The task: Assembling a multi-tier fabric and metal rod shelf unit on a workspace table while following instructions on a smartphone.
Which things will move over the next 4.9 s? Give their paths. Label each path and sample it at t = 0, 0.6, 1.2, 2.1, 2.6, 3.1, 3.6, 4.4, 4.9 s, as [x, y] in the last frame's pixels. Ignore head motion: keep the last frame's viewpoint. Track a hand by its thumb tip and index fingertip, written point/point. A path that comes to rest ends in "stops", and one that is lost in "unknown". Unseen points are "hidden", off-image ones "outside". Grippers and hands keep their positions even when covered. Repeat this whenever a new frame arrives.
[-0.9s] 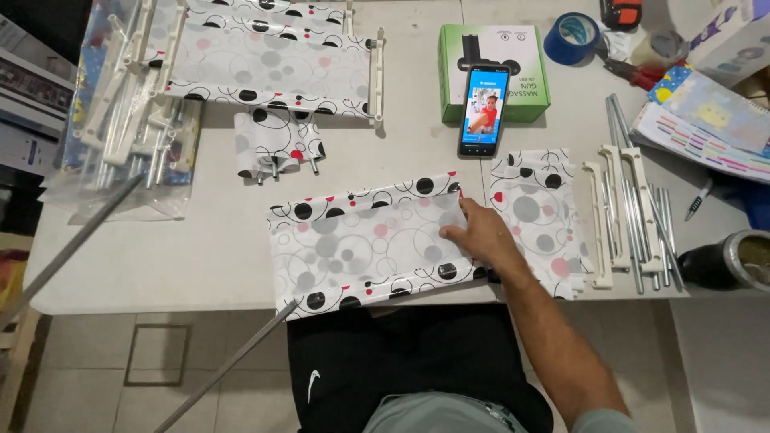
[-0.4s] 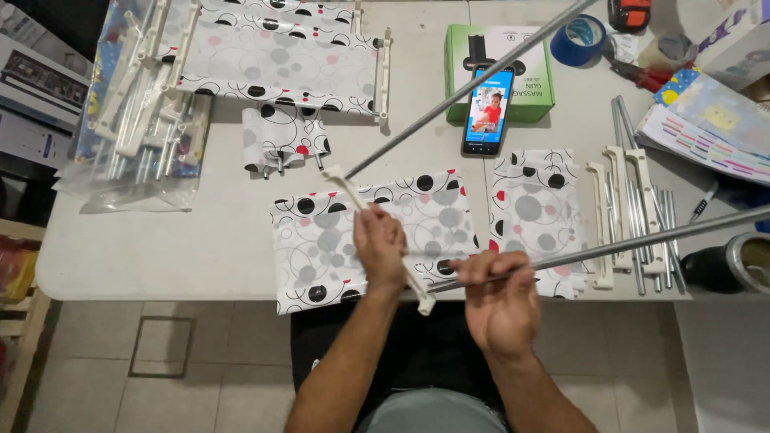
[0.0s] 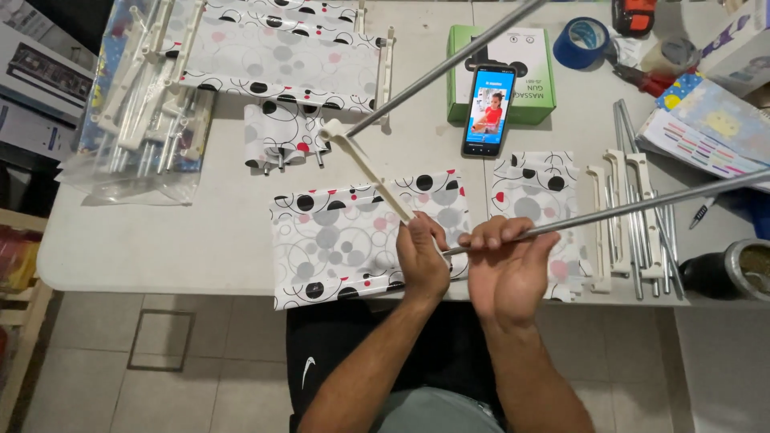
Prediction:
white plastic side connector: [387, 196] [448, 185] [432, 187] [397, 198] [416, 203] [414, 211] [328, 248] [452, 274] [485, 315]
long metal rod: [608, 214] [638, 280] [636, 279] [633, 226] [624, 272] [676, 248] [645, 188] stops
long metal rod: [445, 66] [544, 53] [504, 52] [486, 65] [515, 47] outside [442, 87] [642, 236] [667, 294]
left hand: [409, 217]/[440, 237] [453, 210]/[468, 241] [446, 211]/[463, 246] [433, 214]/[453, 243] [429, 218]/[448, 256] [428, 223]/[450, 253] [348, 272]/[356, 285] [461, 291]/[456, 295] [500, 219]/[508, 222]
right hand: [568, 243]/[516, 245] [594, 282]/[537, 292] [605, 276]/[545, 289] [624, 244]/[555, 258] [610, 272]/[545, 292] [607, 276]/[541, 289] [631, 277]/[645, 246] [578, 219]/[548, 210] [645, 261]/[586, 282]

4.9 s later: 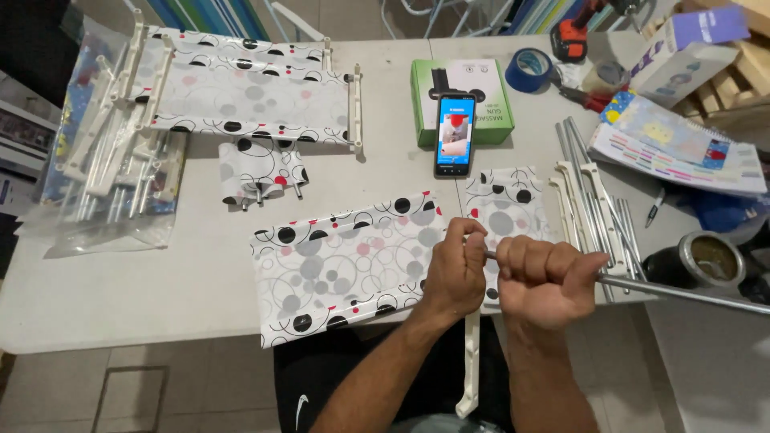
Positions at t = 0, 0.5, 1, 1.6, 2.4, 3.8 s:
white plastic side connector: [473, 325] [318, 325] [427, 267] [530, 212] [570, 225] [570, 225]
long metal rod: [632, 284] [695, 262] [602, 202] [614, 198] stops
assembled fabric shelf tier: [255, 101] [255, 101] [255, 101] [255, 101] [262, 96] [343, 367]
left hand: [477, 230]/[484, 233] [343, 244]/[352, 235] [403, 265]/[410, 259] [437, 218]/[422, 190] [294, 130]/[300, 141] [405, 344]/[392, 326]
right hand: [608, 256]/[560, 281] [669, 256]/[682, 266] [623, 263]/[626, 243] [529, 254]/[534, 233] [511, 223]/[514, 219] [458, 331]/[448, 298]

